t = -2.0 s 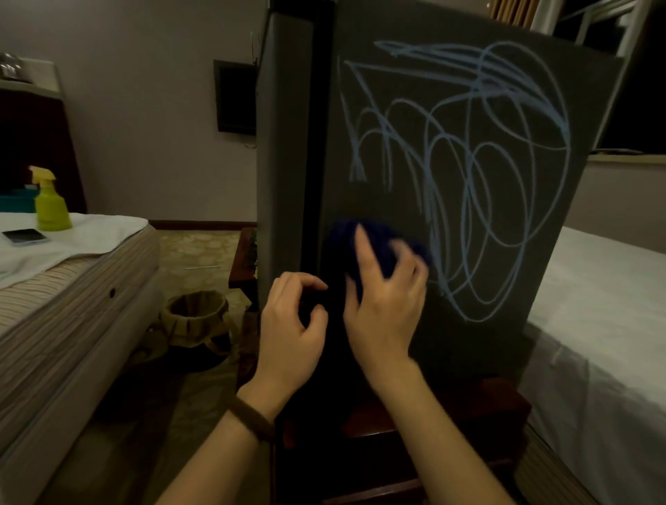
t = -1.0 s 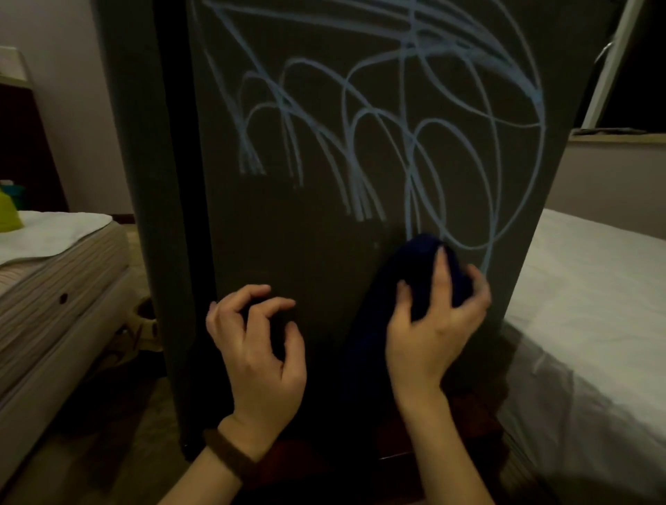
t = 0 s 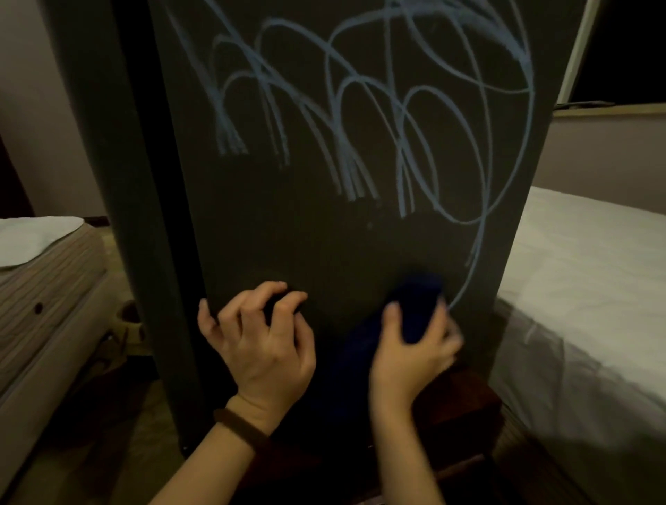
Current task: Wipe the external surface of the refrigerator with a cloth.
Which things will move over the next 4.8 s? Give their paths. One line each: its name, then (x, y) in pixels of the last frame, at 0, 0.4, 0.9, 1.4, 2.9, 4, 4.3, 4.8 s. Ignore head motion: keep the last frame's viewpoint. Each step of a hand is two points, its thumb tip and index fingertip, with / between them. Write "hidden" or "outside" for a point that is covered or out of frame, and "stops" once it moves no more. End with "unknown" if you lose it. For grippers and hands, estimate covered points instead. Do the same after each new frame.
dark blue cloth: (395, 328) (364, 350) (402, 331) (432, 278) (409, 206) (364, 148) (332, 230) (311, 279)
left hand: (294, 307)/(292, 290) (297, 308)/(292, 278) (308, 312)/(293, 266) (243, 205)/(192, 119) (247, 206)/(177, 116) stops
right hand: (393, 299)/(436, 291) (341, 347)/(382, 322) (383, 323)/(417, 302) (411, 267)/(450, 249) (414, 151)/(453, 123) (348, 144)/(388, 86) (314, 238)/(345, 179) (278, 292)/(306, 236)

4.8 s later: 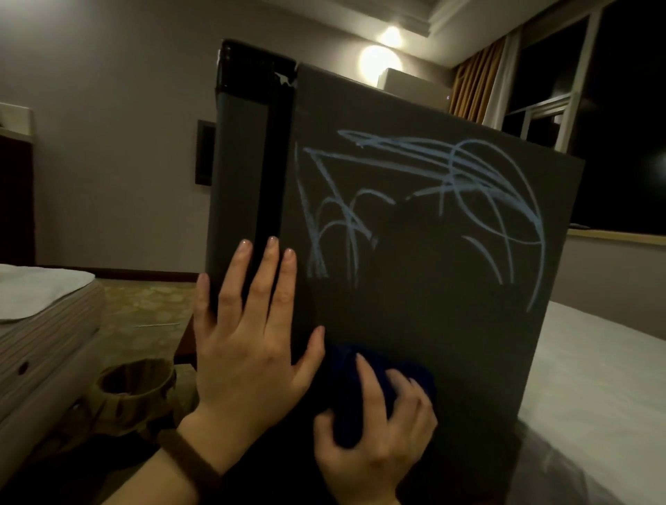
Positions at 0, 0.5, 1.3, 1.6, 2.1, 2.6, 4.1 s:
dark blue cloth: (359, 390) (359, 365) (323, 248) (318, 271) (326, 210) (363, 161) (343, 133)
left hand: (316, 320)/(280, 246) (299, 312)/(277, 245) (289, 298)/(269, 249) (276, 299)/(254, 249) (292, 308)/(272, 244) (315, 262)/(295, 183) (291, 241)/(291, 162)
right hand: (325, 399)/(358, 347) (333, 369)/(362, 319) (309, 254)/(332, 185) (298, 282)/(315, 230) (318, 198)/(346, 152) (366, 117)/(402, 79) (326, 116)/(356, 75)

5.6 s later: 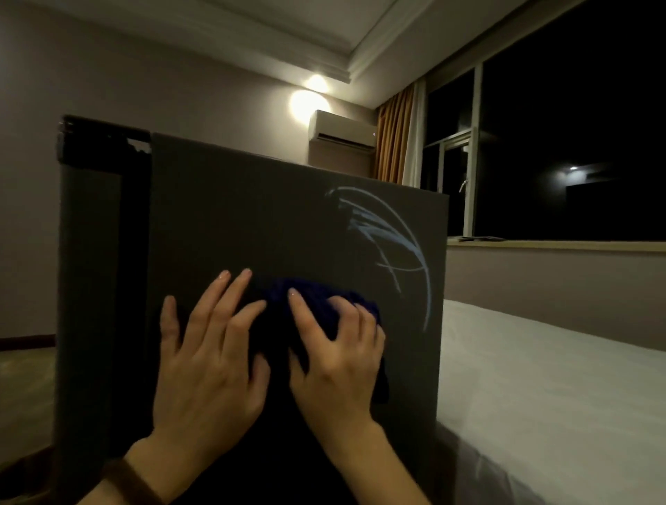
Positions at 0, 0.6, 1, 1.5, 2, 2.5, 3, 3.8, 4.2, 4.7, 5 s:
dark blue cloth: (312, 323) (355, 336) (369, 333) (378, 326) (379, 319) (402, 271) (367, 287) (361, 277) (260, 221) (304, 275) (316, 390)
left hand: (262, 356)/(257, 303) (274, 362)/(266, 304) (271, 361)/(261, 304) (273, 362)/(264, 304) (276, 363)/(269, 307) (276, 364)/(270, 305) (275, 363)/(273, 306) (271, 360)/(267, 299) (252, 356)/(239, 299) (217, 346)/(208, 296) (214, 405)/(209, 356)
right hand: (289, 331)/(296, 283) (346, 336)/(366, 297) (359, 329)/(380, 298) (369, 314)/(392, 285) (391, 275)/(413, 257) (405, 224)/(425, 196) (381, 216)/(404, 194) (372, 207)/(391, 175) (238, 226)/(241, 170) (299, 263)/(318, 222) (303, 397)/(311, 354)

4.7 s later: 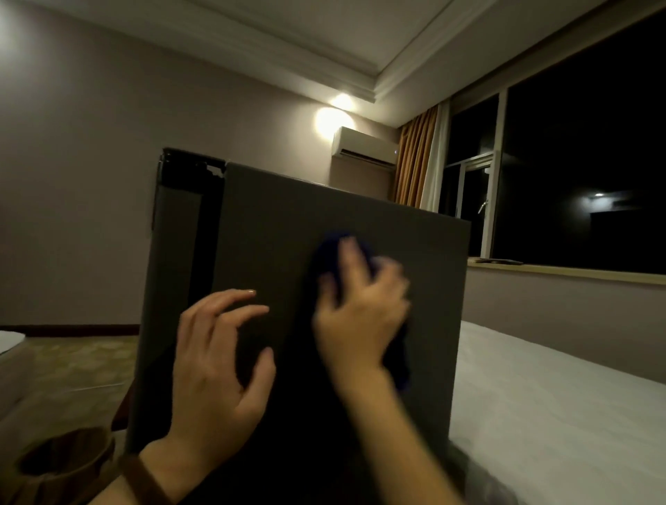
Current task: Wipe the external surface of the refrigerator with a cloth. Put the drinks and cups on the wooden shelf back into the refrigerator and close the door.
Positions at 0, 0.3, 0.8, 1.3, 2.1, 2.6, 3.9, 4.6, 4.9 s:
dark blue cloth: (338, 286) (339, 386) outside (240, 500) outside (1, 271) (172, 386) (144, 405) (144, 406)
left hand: (271, 342)/(265, 300) (264, 392)/(258, 351) (193, 458)/(191, 405) (169, 362)/(172, 329) outside outside (111, 329)/(118, 327) (71, 369)/(73, 363) (56, 368)/(58, 364)
right hand: (335, 276)/(354, 241) (330, 397)/(339, 358) outside (200, 495)/(238, 430) outside outside/(31, 133) (153, 343)/(173, 349) (123, 373)/(154, 371) (153, 337)/(173, 334)

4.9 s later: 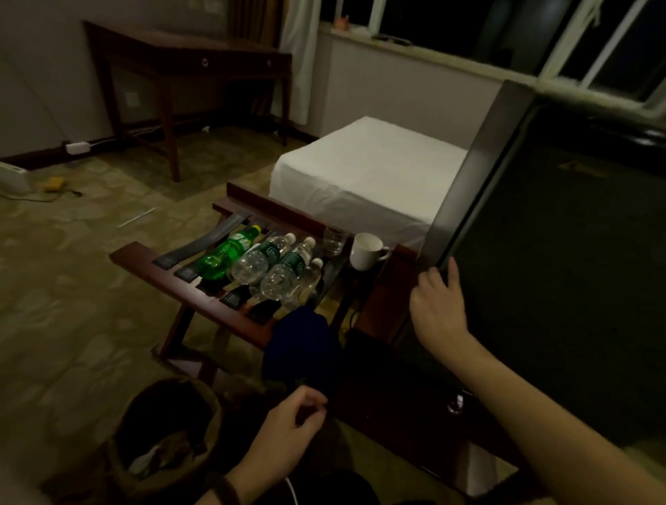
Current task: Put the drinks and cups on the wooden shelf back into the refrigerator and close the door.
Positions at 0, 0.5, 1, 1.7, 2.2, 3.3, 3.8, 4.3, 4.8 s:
mini fridge door: (567, 281) (604, 297) (630, 327) outside outside outside stops
water bottle with dark green label: (288, 269) (288, 269) (288, 269) (288, 269) (288, 269) (288, 269) (288, 269) (297, 260) (294, 255)
small clear bottle with white cap: (302, 286) (302, 286) (302, 286) (302, 286) (302, 286) (302, 286) (302, 286) (310, 275) (306, 280)
left hand: (324, 405)/(330, 401) (350, 384)/(360, 374) (378, 366)/(388, 352) outside outside (564, 409)/(567, 388) (305, 292)/(305, 283) (308, 269)/(291, 247) (301, 270)/(280, 240)
right hand: (415, 304)/(416, 287) (424, 315)/(424, 287) (413, 347)/(410, 312) outside outside (607, 454)/(628, 405) (356, 311)/(359, 296) (306, 280)/(315, 279) (298, 276)/(315, 280)

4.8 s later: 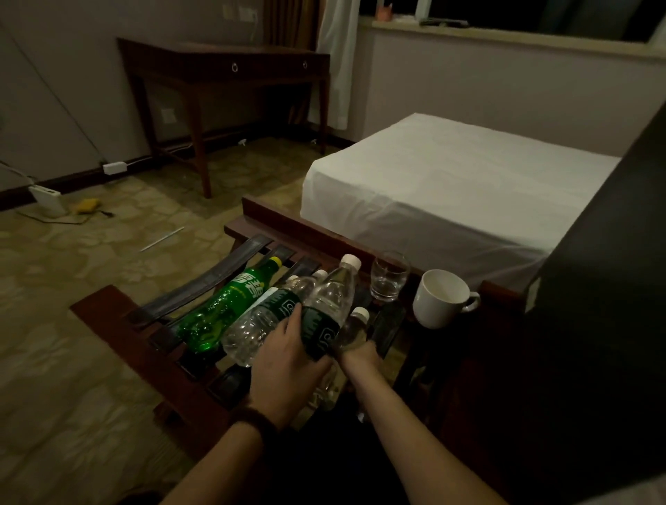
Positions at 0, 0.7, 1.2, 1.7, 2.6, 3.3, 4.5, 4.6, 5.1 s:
water bottle with dark green label: (324, 318) outside outside outside outside hidden hidden hidden hidden
small clear bottle with white cap: (344, 346) outside outside outside outside hidden hidden hidden hidden
water bottle with dark green label: (271, 318) (271, 318) (271, 318) (271, 318) (271, 318) (281, 308) (272, 301) (264, 300) (283, 296)
small clear bottle with white cap: hidden (300, 339) (300, 339) (300, 339) (300, 339) (300, 339) (301, 340) (297, 341) (314, 348)
left hand: (336, 346)/(301, 292) outside/(546, 504) outside outside outside (271, 325)/(243, 287) (290, 318)/(250, 281) (279, 318)/(242, 281) (297, 322)/(259, 276)
right hand: (332, 340)/(358, 342) outside outside outside outside (339, 373)/(342, 355) (286, 324)/(318, 332) (284, 325)/(325, 342) (296, 341)/(319, 338)

